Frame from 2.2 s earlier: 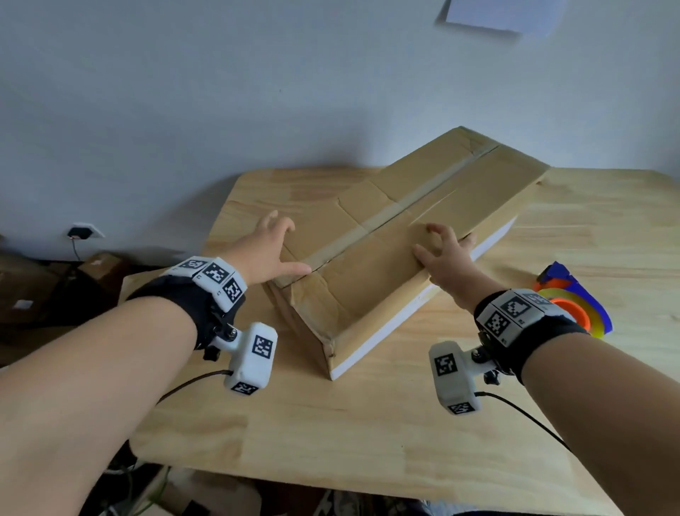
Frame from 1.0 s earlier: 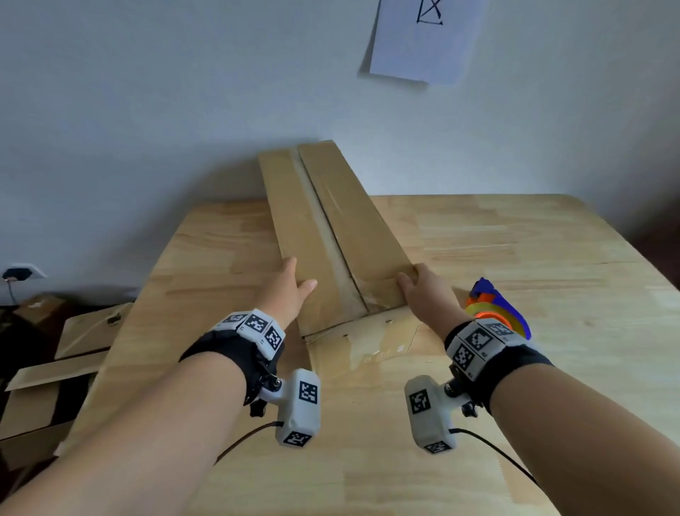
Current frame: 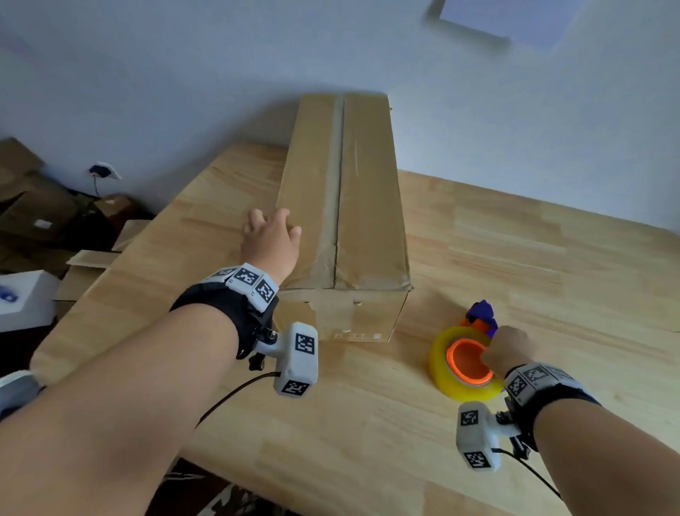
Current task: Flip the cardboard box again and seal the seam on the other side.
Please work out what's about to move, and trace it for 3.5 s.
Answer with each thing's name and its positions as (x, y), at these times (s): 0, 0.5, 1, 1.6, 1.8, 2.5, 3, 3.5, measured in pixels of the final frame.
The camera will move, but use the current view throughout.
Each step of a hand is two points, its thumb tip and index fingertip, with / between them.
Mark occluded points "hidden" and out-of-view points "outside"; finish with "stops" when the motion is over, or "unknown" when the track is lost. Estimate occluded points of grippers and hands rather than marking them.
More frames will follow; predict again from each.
blue and orange tape dispenser with yellow roll: (467, 354) (472, 233) (362, 242) (289, 254) (289, 239) (315, 300) (280, 300) (293, 313)
left hand: (295, 226)/(285, 214) (363, 179)/(364, 197) (327, 193)/(322, 208) (336, 170)/(328, 180) (311, 130)/(305, 150) (247, 246)/(247, 253) (237, 226)/(224, 247) (228, 269)/(214, 281)
right hand: (488, 349)/(495, 348) (500, 245)/(520, 207) (417, 243)/(413, 182) (319, 247)/(365, 188) (311, 241)/(369, 161) (329, 295)/(313, 207) (306, 287)/(278, 216) (327, 301)/(286, 246)

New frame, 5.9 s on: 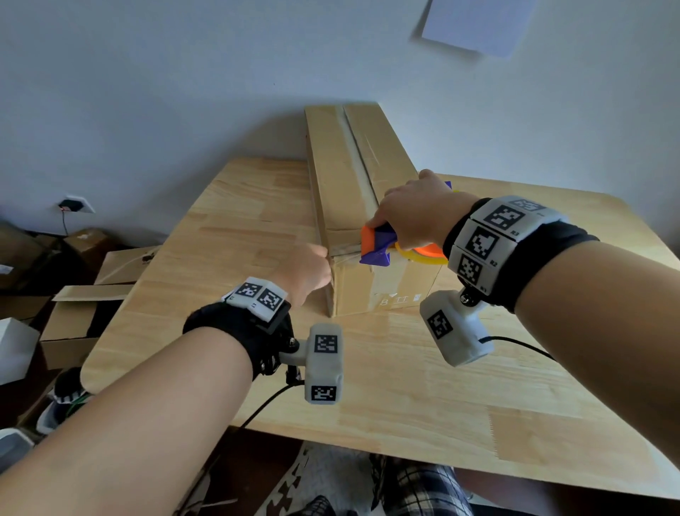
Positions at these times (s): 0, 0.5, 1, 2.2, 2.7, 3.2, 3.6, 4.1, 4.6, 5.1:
blue and orange tape dispenser with yellow roll: (404, 244) (405, 247) (407, 242) (470, 229) (469, 221) (486, 225) (507, 228) (561, 226) (557, 226) (622, 224)
left hand: (325, 269)/(327, 261) (326, 259)/(333, 233) (337, 296)/(328, 261) (342, 253)/(348, 228) (347, 257)/(358, 229) (401, 268)/(394, 225) (406, 257)/(406, 225) (411, 267)/(409, 226) (440, 263)/(430, 225) (441, 268)/(440, 221)
right hand: (399, 234)/(377, 234) (391, 240)/(378, 234) (388, 236)/(374, 230) (464, 222)/(414, 213) (454, 209)/(419, 213) (450, 227)/(416, 227) (456, 228)/(419, 225) (501, 225)/(451, 217) (498, 222)/(451, 223) (548, 225)/(500, 208)

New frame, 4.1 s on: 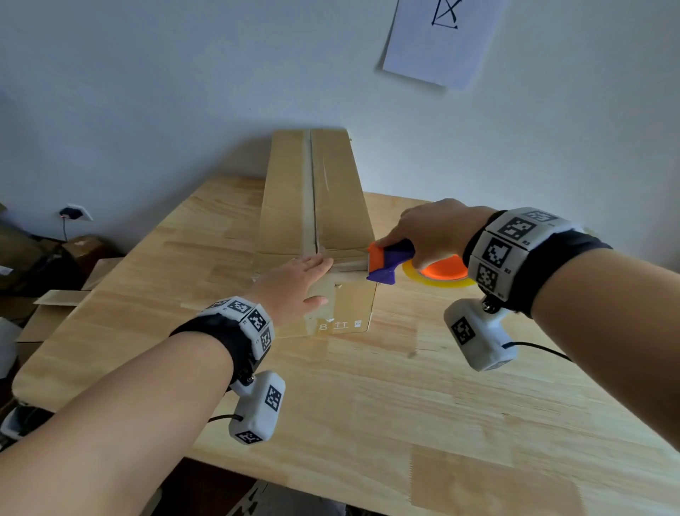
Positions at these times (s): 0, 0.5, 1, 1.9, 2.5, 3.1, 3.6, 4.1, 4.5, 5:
blue and orange tape dispenser with yellow roll: (423, 264) (425, 263) (492, 264) (459, 284) (489, 294) (442, 326) (433, 324) stops
left hand: (329, 293)/(333, 252) (358, 291)/(355, 251) (361, 296)/(364, 248) (389, 271)/(395, 249) (381, 271)/(388, 248) (372, 283)/(375, 274) (387, 283)/(384, 273) (337, 283)/(331, 249) (265, 281)/(268, 266) (259, 300)/(263, 289)
right hand: (413, 257)/(368, 245) (413, 253)/(371, 251) (467, 258)/(422, 239) (446, 291)/(418, 264) (465, 296)/(456, 296) (434, 316)/(438, 291) (428, 305)/(437, 261) (350, 308)/(343, 258) (306, 293)/(302, 279) (305, 288)/(299, 291)

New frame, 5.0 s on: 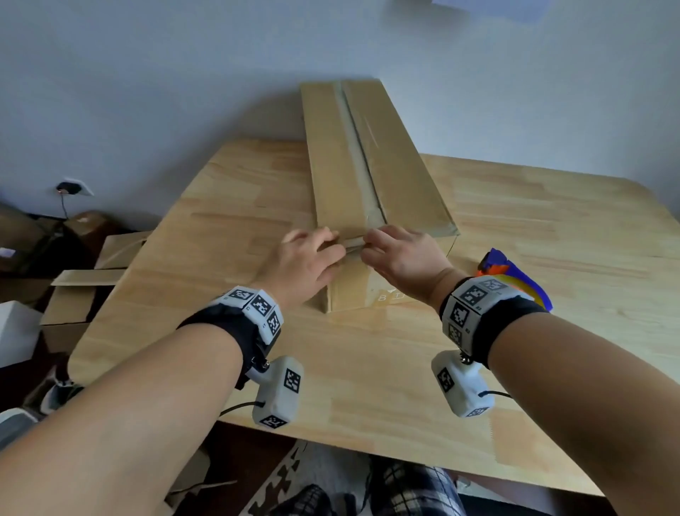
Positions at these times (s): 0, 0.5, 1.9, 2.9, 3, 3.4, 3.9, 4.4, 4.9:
left hand: (332, 271)/(335, 260) (346, 260)/(348, 236) (434, 243)/(427, 209) (456, 237)/(462, 209) (455, 237)/(462, 209) (458, 239)/(455, 215) (431, 244)/(431, 197) stops
right hand: (379, 257)/(374, 260) (380, 261)/(376, 260) (446, 255)/(463, 229) (452, 261)/(454, 261) (451, 261)/(452, 257) (473, 239)/(470, 221) (457, 236)/(450, 225) (441, 241)/(454, 230) (444, 242)/(451, 226)

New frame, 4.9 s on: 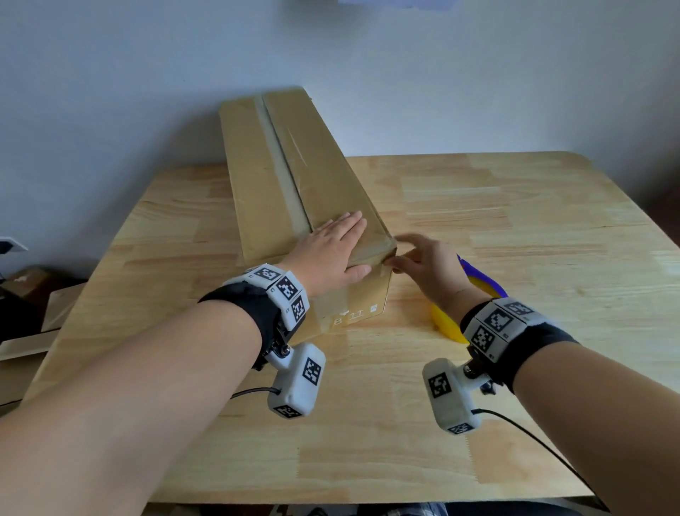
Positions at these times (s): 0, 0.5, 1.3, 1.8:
long cardboard box: (304, 204) (298, 209) (271, 201) (323, 172)
left hand: (369, 263)/(364, 215) (339, 276)/(355, 230) (350, 258)/(351, 227) (317, 191)/(329, 160)
right hand: (386, 259)/(393, 240) (375, 237)/(373, 256) (367, 225)/(387, 226) (445, 164)/(443, 165)

